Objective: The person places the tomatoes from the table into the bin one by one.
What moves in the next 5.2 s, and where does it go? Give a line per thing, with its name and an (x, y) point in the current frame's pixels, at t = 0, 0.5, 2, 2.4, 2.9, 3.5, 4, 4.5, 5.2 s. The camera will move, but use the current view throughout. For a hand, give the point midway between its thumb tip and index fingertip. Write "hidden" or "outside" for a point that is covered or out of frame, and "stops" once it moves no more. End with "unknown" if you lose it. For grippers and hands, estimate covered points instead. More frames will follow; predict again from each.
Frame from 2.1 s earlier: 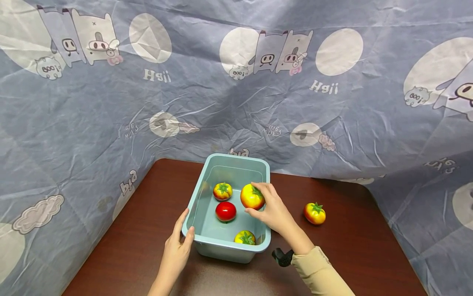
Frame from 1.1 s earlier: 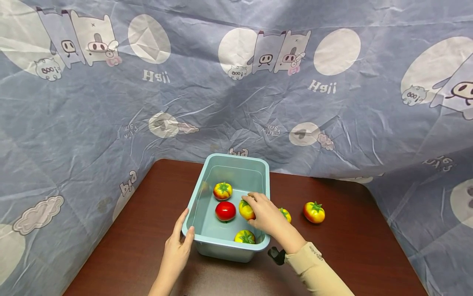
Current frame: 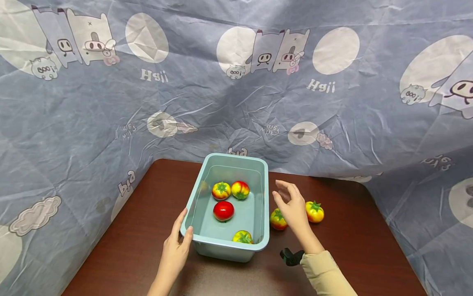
red and yellow tomato: (279, 220) (279, 220) (278, 217) (279, 216) (284, 209) (290, 203) (289, 193) (280, 188) (251, 198)
right hand: (280, 188) (294, 195) (281, 216) (283, 214) (288, 208) (295, 200) (295, 189) (285, 183) (251, 196)

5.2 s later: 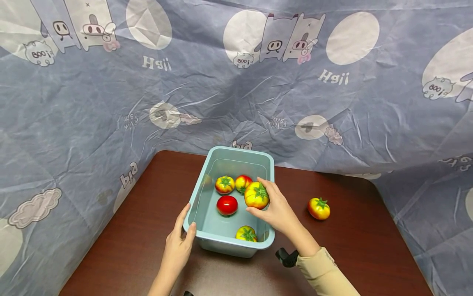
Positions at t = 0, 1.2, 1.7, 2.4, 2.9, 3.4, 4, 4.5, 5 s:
red and yellow tomato: (257, 196) (249, 204) stops
red and yellow tomato: (319, 209) (319, 209) (319, 209) (319, 209) (319, 208) (318, 208) (317, 210) (313, 202) (301, 185)
right hand: (257, 194) (253, 201) (275, 189) (328, 204) (324, 207) (323, 208) (323, 211) (319, 201) (306, 185)

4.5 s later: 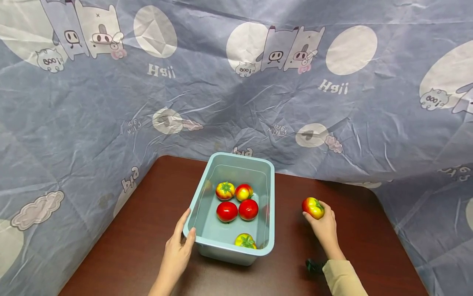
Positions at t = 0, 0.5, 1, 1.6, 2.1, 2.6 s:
red and yellow tomato: (313, 209) (300, 191) (276, 187) (248, 207) (234, 223) (234, 223)
right hand: (319, 208) (306, 191) (280, 187) (251, 209) stops

